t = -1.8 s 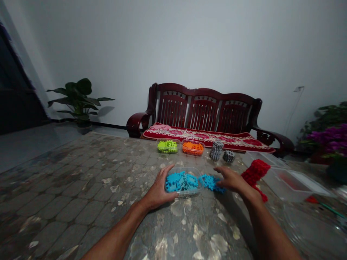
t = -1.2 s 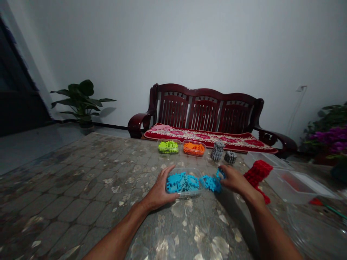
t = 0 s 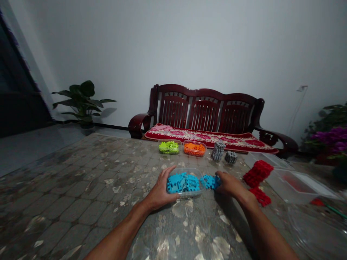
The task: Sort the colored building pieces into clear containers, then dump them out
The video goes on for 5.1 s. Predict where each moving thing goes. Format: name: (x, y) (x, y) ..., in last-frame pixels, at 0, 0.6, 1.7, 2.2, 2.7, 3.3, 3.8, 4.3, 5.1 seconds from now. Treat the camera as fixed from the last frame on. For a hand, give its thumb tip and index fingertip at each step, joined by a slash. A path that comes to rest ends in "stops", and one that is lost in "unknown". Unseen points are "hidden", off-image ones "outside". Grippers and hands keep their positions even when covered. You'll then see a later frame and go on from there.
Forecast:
blue building piece: (216, 181) (193, 179) hidden hidden hidden hidden hidden hidden hidden
blue building piece: hidden hidden (200, 173) (207, 180) (210, 178) (184, 182) hidden hidden hidden
blue building piece: hidden hidden hidden hidden hidden (207, 180) (207, 180) (208, 179) (211, 172)
right hand: (219, 187)/(215, 177) (193, 184)/(188, 173) (199, 179)/(195, 167) (207, 175)/(202, 171) (212, 184)/(208, 171) (184, 188)/(180, 176) (214, 183)/(208, 168) (210, 185)/(206, 177) (214, 177)/(210, 170)

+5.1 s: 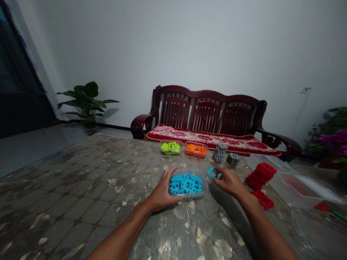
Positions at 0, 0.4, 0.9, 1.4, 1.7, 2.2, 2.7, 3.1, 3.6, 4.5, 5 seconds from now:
clear oval container of blue pieces: (186, 186) (186, 186) (186, 186) (187, 186) (186, 184) (162, 170) (156, 168) (144, 153) (147, 146) stops
blue building piece: (213, 173) (194, 177) (191, 181) hidden hidden hidden hidden hidden hidden hidden hidden
left hand: (179, 198)/(177, 167) (179, 198)/(177, 167) (179, 198)/(177, 167) (180, 193)/(181, 183) (177, 189)/(176, 190) (151, 177)/(153, 173) (150, 172)/(151, 174) (139, 158)/(142, 158) (141, 150)/(144, 149) (186, 188)/(186, 177) (186, 187)/(186, 177)
right hand: (216, 179)/(212, 171) (196, 182)/(190, 171) (194, 180)/(189, 178) (215, 180)/(211, 175) (214, 180)/(210, 178) (214, 180)/(210, 178) (214, 180)/(210, 178) (213, 180)/(210, 179) (213, 179)/(209, 179) (215, 180)/(209, 178) (221, 190)/(214, 187)

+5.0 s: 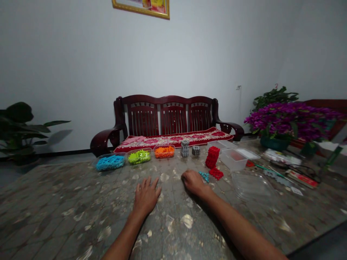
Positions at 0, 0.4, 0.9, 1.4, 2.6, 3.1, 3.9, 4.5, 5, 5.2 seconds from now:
clear box with hinged lid: (236, 159) (236, 159) (232, 154) (189, 148) (164, 173) stops
light teal building piece: (204, 176) (204, 176) (204, 176) (204, 176) hidden (178, 165) (165, 171) (107, 160) hidden hidden
left hand: (158, 188)/(157, 179) (158, 187)/(157, 179) (157, 188)/(156, 180) (149, 180)/(145, 170) (154, 180)/(156, 171) (160, 180)/(162, 173) (163, 178)/(165, 178) (110, 161)/(112, 160) (112, 159)/(116, 158) (113, 158)/(116, 156)
right hand: (186, 179)/(182, 179) (225, 158)/(223, 153) (237, 158)/(236, 156) (200, 155)/(195, 154) (204, 174)/(201, 174) (185, 166)/(185, 164) (170, 173)/(172, 174) (185, 174)/(183, 174) (183, 176)/(180, 178) (183, 176)/(180, 178)

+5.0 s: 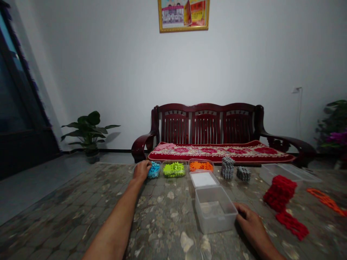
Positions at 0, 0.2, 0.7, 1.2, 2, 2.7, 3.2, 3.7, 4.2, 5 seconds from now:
clear box with hinged lid: (214, 204) (214, 204) (214, 204) (214, 208) (213, 209) (211, 207) (212, 212) (214, 215) stops
left hand: (149, 167)/(152, 166) (150, 166)/(152, 164) (175, 183)/(178, 187) (197, 196)/(198, 192) (196, 197)/(199, 193) (196, 197)/(200, 194) (197, 197)/(200, 199) stops
right hand: (233, 212)/(228, 211) (234, 212)/(228, 212) (232, 213)/(224, 210) (231, 216)/(221, 212) (229, 215)/(220, 213) (229, 216)/(221, 215) (236, 222)/(226, 220) (285, 196)/(291, 187) (272, 189)/(293, 177) (276, 187)/(284, 179)

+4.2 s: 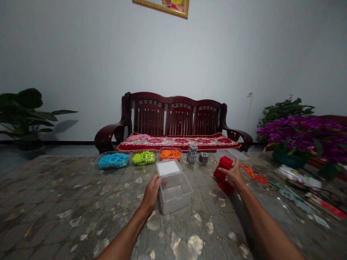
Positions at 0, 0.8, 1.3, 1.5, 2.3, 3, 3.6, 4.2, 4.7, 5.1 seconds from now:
clear box with hinged lid: (175, 189) (175, 189) (175, 189) (175, 189) (175, 190) (169, 196) stops
stack of red building pieces: (226, 164) (227, 162) (199, 177) (195, 181) (193, 183) (192, 185) stops
red building piece: hidden hidden hidden hidden hidden hidden (189, 177) (168, 199) stops
red building piece: hidden hidden hidden hidden hidden hidden hidden hidden (192, 180) (173, 184)
left hand: (161, 177)/(164, 179) (162, 177)/(164, 179) (162, 178)/(165, 176) (160, 178)/(160, 171) (172, 198)/(173, 201) (163, 204)/(166, 189) (162, 204)/(161, 179) stops
right hand: (218, 167)/(233, 158) (221, 165)/(227, 159) (195, 183)/(200, 171) (190, 188)/(194, 176) (190, 188)/(197, 172) (193, 183)/(195, 174) (190, 182)/(194, 169) (191, 177)/(191, 171) (192, 184)/(190, 171) (174, 192)/(171, 175)

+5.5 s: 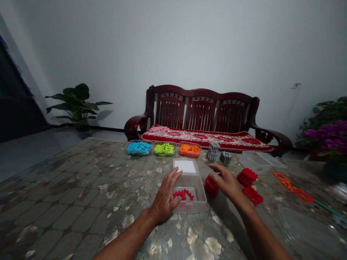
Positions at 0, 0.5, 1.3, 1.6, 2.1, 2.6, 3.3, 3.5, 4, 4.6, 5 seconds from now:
red building piece: hidden (211, 181) (190, 195) (190, 195) (190, 195) hidden hidden hidden hidden hidden hidden
red building piece: hidden hidden hidden (211, 182) (213, 178) (188, 184) (180, 191) (180, 191) hidden hidden hidden
red building piece: hidden hidden hidden hidden hidden hidden (211, 183) (213, 181) (193, 182) (191, 192) (191, 192)
left hand: (181, 197)/(181, 173) (181, 197)/(182, 174) (179, 194)/(181, 190) (178, 195)/(180, 191) (178, 195)/(181, 189) (179, 195)/(181, 184) stops
right hand: (209, 175)/(207, 167) (213, 187)/(210, 173) (209, 182)/(203, 172) (213, 189)/(211, 175) (218, 183)/(214, 171) (195, 191)/(188, 178) (214, 191)/(210, 175) (216, 187)/(212, 175) (199, 191)/(191, 177) (214, 189)/(209, 175) (217, 190)/(212, 178)

